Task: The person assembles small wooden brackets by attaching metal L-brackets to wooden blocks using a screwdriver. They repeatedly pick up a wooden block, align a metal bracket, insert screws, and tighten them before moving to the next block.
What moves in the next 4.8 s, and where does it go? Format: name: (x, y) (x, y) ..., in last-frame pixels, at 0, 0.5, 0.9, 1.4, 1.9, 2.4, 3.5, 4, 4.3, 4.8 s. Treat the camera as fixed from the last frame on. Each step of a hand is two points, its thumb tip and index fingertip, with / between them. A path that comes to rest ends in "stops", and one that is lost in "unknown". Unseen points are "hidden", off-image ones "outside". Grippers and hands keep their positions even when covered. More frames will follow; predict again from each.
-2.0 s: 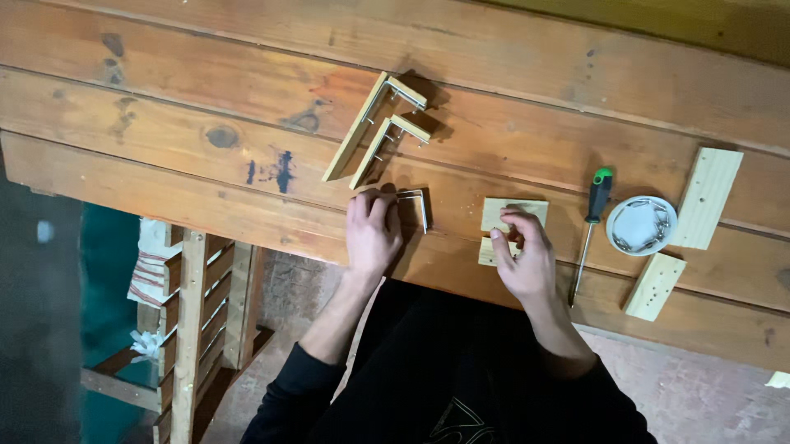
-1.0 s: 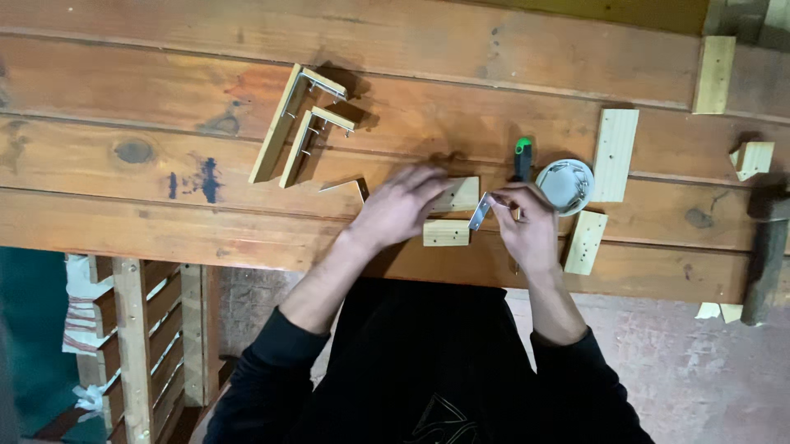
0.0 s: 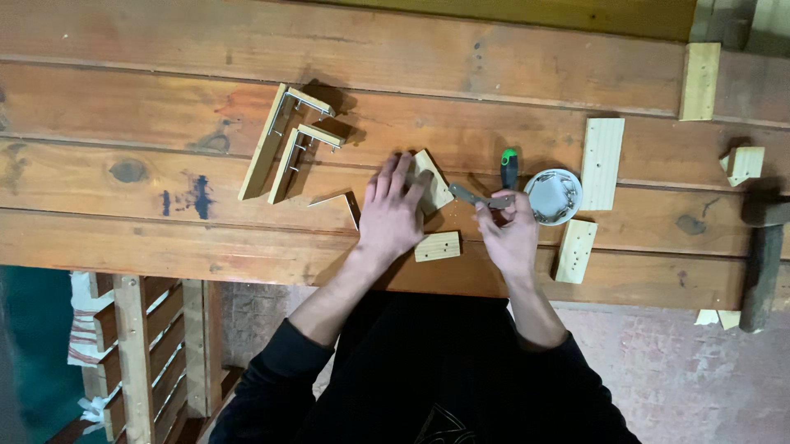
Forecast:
metal L-bracket: (475, 199) (465, 203) (446, 201) (445, 203) (446, 204) (446, 201) (446, 196) (447, 195) (446, 193) (443, 206)
longer wooden block: (428, 183) (449, 206) (455, 215) (455, 216) (454, 213) (455, 212) (459, 215) (460, 215) (459, 217) (441, 225)
short wooden block: (437, 247) (437, 247) (437, 247) (437, 247) (437, 247) (444, 254) (466, 171) (466, 184) (466, 184) (467, 211)
left hand: (420, 203)/(430, 174) (436, 235)/(427, 207) (458, 232)/(436, 220) (454, 230)/(446, 220) (450, 231)/(442, 214) (418, 272)/(417, 250) (458, 230)/(450, 213) (456, 229)/(454, 206) (455, 228)/(453, 209) (437, 229)/(431, 213)
right hand: (482, 207)/(495, 197) (479, 187)/(483, 186) (454, 185)/(450, 184) (446, 185)/(450, 182) (451, 199)/(463, 175) (462, 257)/(466, 244) (469, 185)/(478, 167) (470, 189)/(465, 172) (459, 195)/(460, 174) (455, 211)/(456, 196)

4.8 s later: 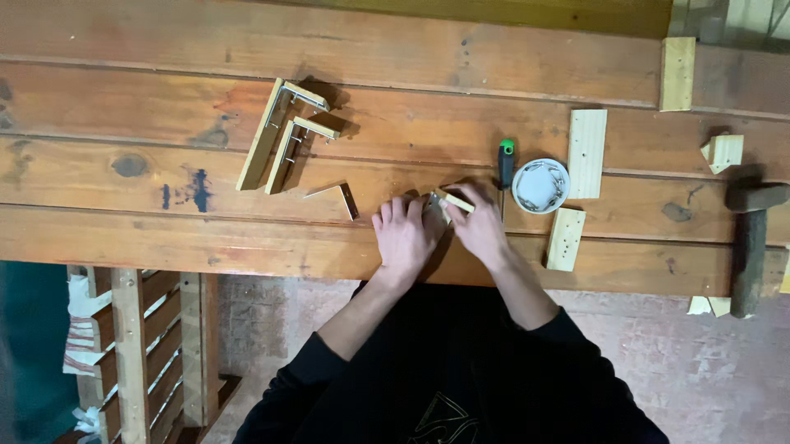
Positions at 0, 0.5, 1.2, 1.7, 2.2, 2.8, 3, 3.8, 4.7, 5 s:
metal L-bracket: (434, 200) (434, 213) (455, 213) (444, 223) (450, 217) stops
longer wooden block: (433, 218) (431, 229) (438, 228) (426, 243) (441, 214) stops
short wooden block: (457, 201) (456, 219) (469, 219) (447, 247) (461, 220) stops
left hand: (429, 220)/(423, 205) (425, 230)/(425, 213) (451, 227)/(445, 198) (441, 221)/(451, 217) (452, 221)/(451, 212) (459, 223)/(455, 212) (459, 223)/(456, 210) (450, 221)/(439, 198) (448, 225)/(436, 198) (454, 235)/(436, 195)
right hand: (445, 202)/(446, 187) (444, 220)/(448, 203) (448, 217)/(454, 212) (455, 242)/(452, 223) (451, 237)/(470, 207) (466, 211)/(459, 193) stops

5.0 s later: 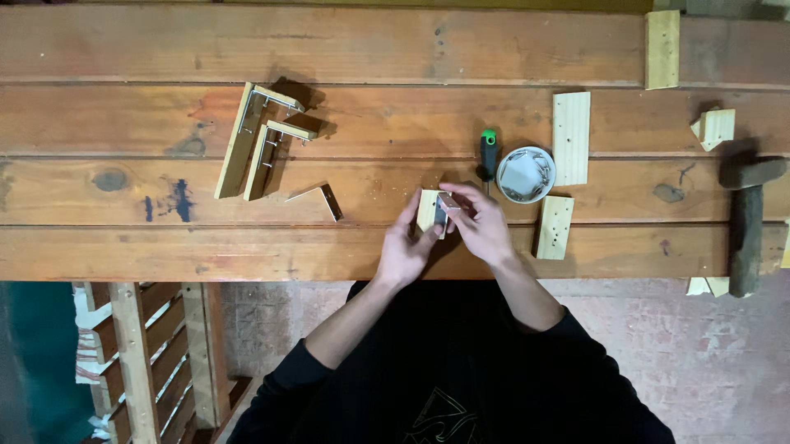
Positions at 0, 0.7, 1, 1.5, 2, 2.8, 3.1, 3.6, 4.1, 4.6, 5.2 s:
metal L-bracket: (442, 211) (444, 209) (441, 209) (442, 211) (441, 210) (459, 197) (441, 210) (444, 207) (447, 207) (442, 207) (456, 186)
short wooden block: (447, 216) (449, 213) (448, 213) (448, 215) (448, 214) (467, 202) (452, 202) (458, 205) (471, 222) (471, 218) (465, 203)
left hand: (440, 229)/(420, 189) (442, 230)/(422, 189) (440, 230)/(419, 190) (443, 232)/(421, 190) (440, 231)/(417, 193) (431, 248)/(404, 208) (430, 238)/(410, 224) (422, 229)/(431, 209) (423, 226)/(434, 201) (424, 228)/(435, 205) (409, 217)/(409, 197)
right hand: (446, 205)/(442, 185) (449, 201)/(445, 186) (447, 201)/(447, 179) (449, 204)/(447, 184) (446, 213)/(446, 191) (466, 203)/(471, 198) (457, 216)/(465, 218) (456, 213)/(462, 212) (454, 215)/(466, 223) (457, 214)/(470, 218) (459, 201)/(464, 205)

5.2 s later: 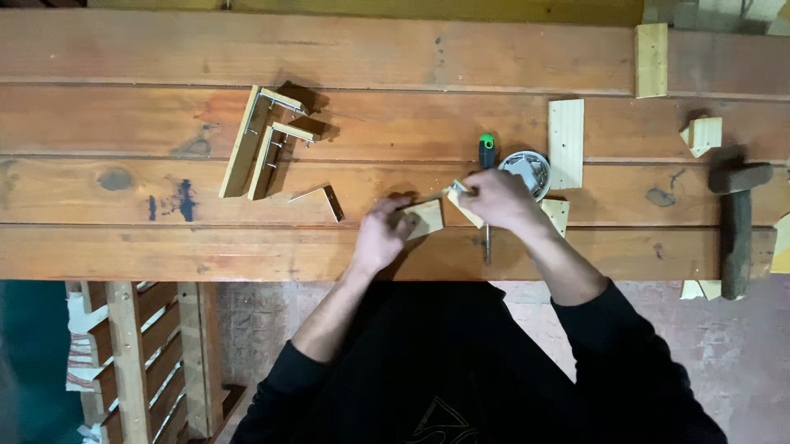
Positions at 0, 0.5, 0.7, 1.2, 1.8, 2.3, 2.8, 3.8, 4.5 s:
metal L-bracket: (458, 189) (458, 214) (454, 219) (453, 207) (458, 211) stops
longer wooden block: (420, 220) (403, 212) stops
short wooden block: (467, 206) (448, 216) (447, 217) (445, 214) (452, 211) stops
green and black screwdriver: (486, 185) (486, 185) (486, 185) (486, 185) (486, 185) (486, 185) (486, 185) (488, 187) (536, 236)
small metal screw: hidden hidden hidden hidden hidden (503, 202) (464, 230) stops
left hand: (412, 220)/(412, 200) (392, 210)/(394, 197) (438, 236)/(437, 215) (444, 237)/(451, 224) (454, 236)/(460, 221) (463, 233)/(460, 221) (464, 233)/(462, 222) (464, 228)/(462, 228) (466, 227)/(460, 228)
right hand: (461, 203)/(465, 208) (456, 214)/(464, 200) (451, 212)/(460, 200) (447, 211)/(464, 211) (513, 197)/(512, 196) (507, 203)/(506, 203) (470, 228)/(469, 226) (482, 225)/(494, 217) (490, 231)/(498, 230)

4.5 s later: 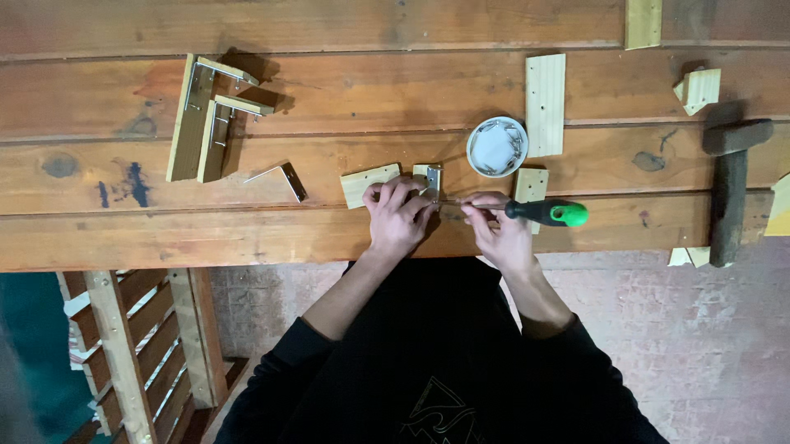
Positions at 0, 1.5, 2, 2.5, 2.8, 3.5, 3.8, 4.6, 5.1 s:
green and black screwdriver: (506, 208) (477, 228) (493, 206) (477, 213) (491, 215) (487, 219) (465, 168) (455, 168) (455, 168)
right hand: (459, 204)/(468, 203) (449, 214)/(447, 213) (447, 204)/(457, 202) (441, 210)/(451, 204) (443, 206)/(450, 206) (445, 208)/(452, 207) (459, 217)/(462, 206) (489, 169)/(492, 176) (493, 162)/(491, 164)

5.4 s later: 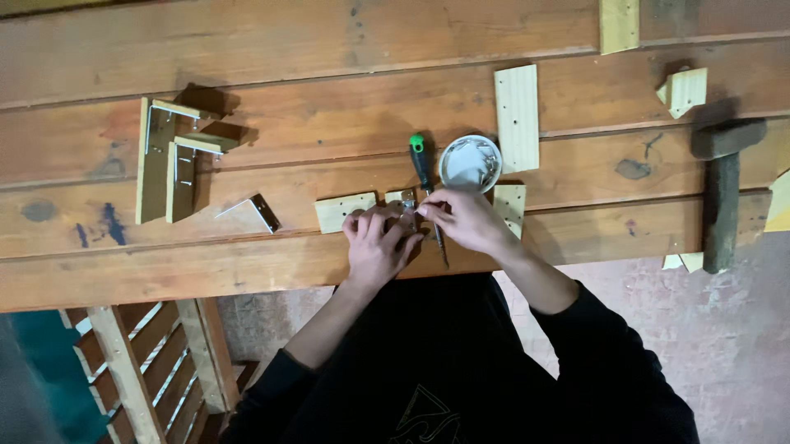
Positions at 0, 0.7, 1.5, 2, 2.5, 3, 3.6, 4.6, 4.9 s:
green and black screwdriver: (428, 190) (428, 190) (429, 191) (480, 196) (466, 221) (448, 233) (438, 231) (424, 217) (430, 220)
left hand: (420, 232)/(411, 219) (411, 233)/(411, 222) (404, 211)/(403, 210) stops
right hand: (423, 208)/(423, 204) (409, 205)/(417, 198) (413, 210)/(428, 202) (445, 210)/(451, 204) (430, 222)/(436, 218) (418, 226)/(424, 224) (414, 225)/(414, 226) (413, 217)/(411, 217) (412, 218)/(414, 215)

